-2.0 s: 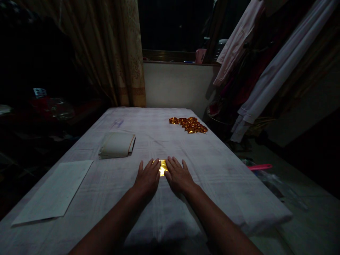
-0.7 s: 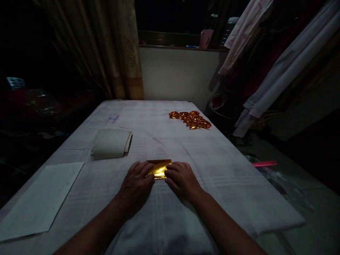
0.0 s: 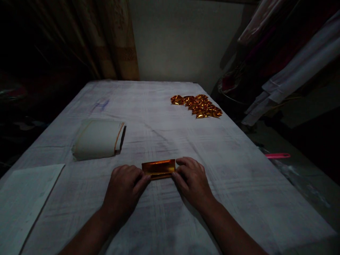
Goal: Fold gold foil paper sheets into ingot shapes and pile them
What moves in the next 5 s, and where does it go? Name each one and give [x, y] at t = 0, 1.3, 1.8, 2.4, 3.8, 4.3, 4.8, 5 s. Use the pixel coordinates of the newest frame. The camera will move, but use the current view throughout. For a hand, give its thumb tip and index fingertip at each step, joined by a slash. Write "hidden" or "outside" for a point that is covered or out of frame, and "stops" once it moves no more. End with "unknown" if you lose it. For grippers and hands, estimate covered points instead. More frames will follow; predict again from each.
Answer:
left hand: [150, 176]/[142, 183] [149, 174]/[141, 183] [148, 175]/[141, 180] [150, 175]/[147, 176] [163, 193]/[164, 174] [143, 194]/[149, 177] [145, 186]/[150, 179] [147, 178]/[147, 176]
right hand: [175, 171]/[175, 176] [174, 168]/[175, 173] [174, 168]/[172, 167] [174, 171]/[168, 169] [172, 166]/[175, 162] [172, 167]/[175, 162] [176, 167]/[175, 161] [176, 170]/[174, 158]

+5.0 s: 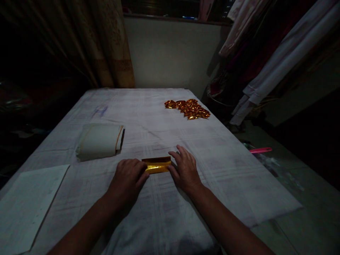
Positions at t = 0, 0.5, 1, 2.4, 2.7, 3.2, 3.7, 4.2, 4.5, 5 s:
left hand: [146, 172]/[146, 171] [147, 169]/[144, 173] [145, 168]/[144, 172] [143, 169]/[139, 174] [152, 182]/[158, 173] [149, 184]/[151, 174] [145, 182]/[146, 172] [145, 184]/[148, 171] [164, 185]/[160, 169] [149, 188]/[148, 171]
right hand: [171, 164]/[169, 154] [170, 167]/[170, 168] [171, 167]/[170, 166] [158, 165]/[163, 164] [159, 164]/[162, 164] [160, 164]/[163, 164] [162, 164]/[163, 165] [160, 184]/[161, 166] [164, 184]/[164, 165] [165, 184]/[167, 165]

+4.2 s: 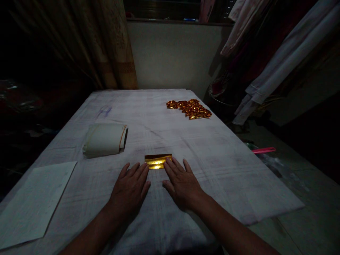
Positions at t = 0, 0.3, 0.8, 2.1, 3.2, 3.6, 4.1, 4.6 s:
gold foil paper sheet: [158, 161] [160, 160] [158, 161] [160, 159] [158, 154] [159, 149] [161, 164] [160, 164]
left hand: [147, 180]/[150, 169] [164, 182]/[161, 166] [150, 184]/[150, 168] [148, 163]/[149, 164] [149, 160]/[149, 165] [145, 154]/[149, 155] [151, 176]/[155, 177] [145, 172]/[147, 172]
right hand: [161, 181]/[162, 163] [165, 181]/[165, 163] [166, 181]/[167, 162] [173, 155]/[169, 155] [167, 170]/[161, 165] [174, 158]/[175, 139] [172, 176]/[168, 174] [170, 179]/[167, 175]

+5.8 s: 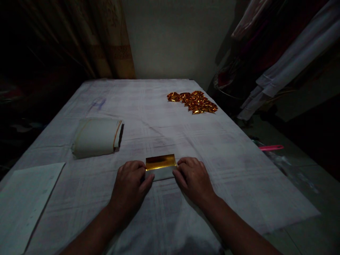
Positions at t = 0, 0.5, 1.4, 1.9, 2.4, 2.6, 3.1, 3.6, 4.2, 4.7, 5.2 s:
left hand: [151, 174]/[145, 181] [153, 174]/[144, 181] [162, 191]/[166, 181] [161, 191]/[166, 180] [162, 191]/[169, 180] [162, 191]/[168, 180] [144, 194]/[150, 184] [144, 197]/[151, 182] [150, 179]/[150, 169] [151, 179]/[151, 170] [150, 179]/[152, 173]
right hand: [176, 169]/[177, 173] [177, 168]/[178, 172] [181, 170]/[176, 167] [173, 191]/[172, 170] [172, 194]/[169, 175] [176, 188]/[174, 172] [176, 188]/[175, 171] [164, 194]/[161, 176] [182, 175]/[180, 160] [175, 173]/[173, 162] [179, 174]/[173, 171]

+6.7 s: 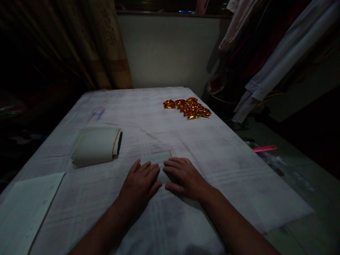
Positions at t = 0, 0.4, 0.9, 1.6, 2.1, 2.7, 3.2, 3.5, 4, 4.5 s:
left hand: [158, 179]/[161, 170] [159, 181]/[160, 169] [152, 179]/[156, 176] [149, 172]/[149, 168] [148, 169]/[152, 166] [167, 192]/[168, 172] stops
right hand: [166, 185]/[162, 171] [163, 175]/[162, 168] [168, 176]/[165, 173] [169, 166]/[166, 168] [167, 162]/[170, 167] [166, 162]/[171, 167] [166, 162]/[171, 167] [166, 161]/[172, 167] [166, 161]/[172, 167] [167, 161]/[171, 162]

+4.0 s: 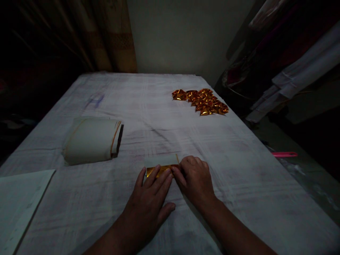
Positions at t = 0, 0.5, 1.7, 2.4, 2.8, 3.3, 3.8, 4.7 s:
left hand: [172, 202]/[174, 176] [172, 202]/[174, 177] [171, 200]/[173, 176] [157, 209]/[160, 182] [149, 209]/[151, 183] [148, 207]/[151, 183] [145, 193]/[149, 188] [147, 183]/[151, 184]
right hand: [174, 165]/[179, 172] [175, 165]/[179, 167] [172, 195]/[170, 170] [168, 198]/[169, 173] [169, 197]/[170, 172] [158, 202]/[158, 173] [166, 195]/[168, 169] [176, 190]/[171, 173]

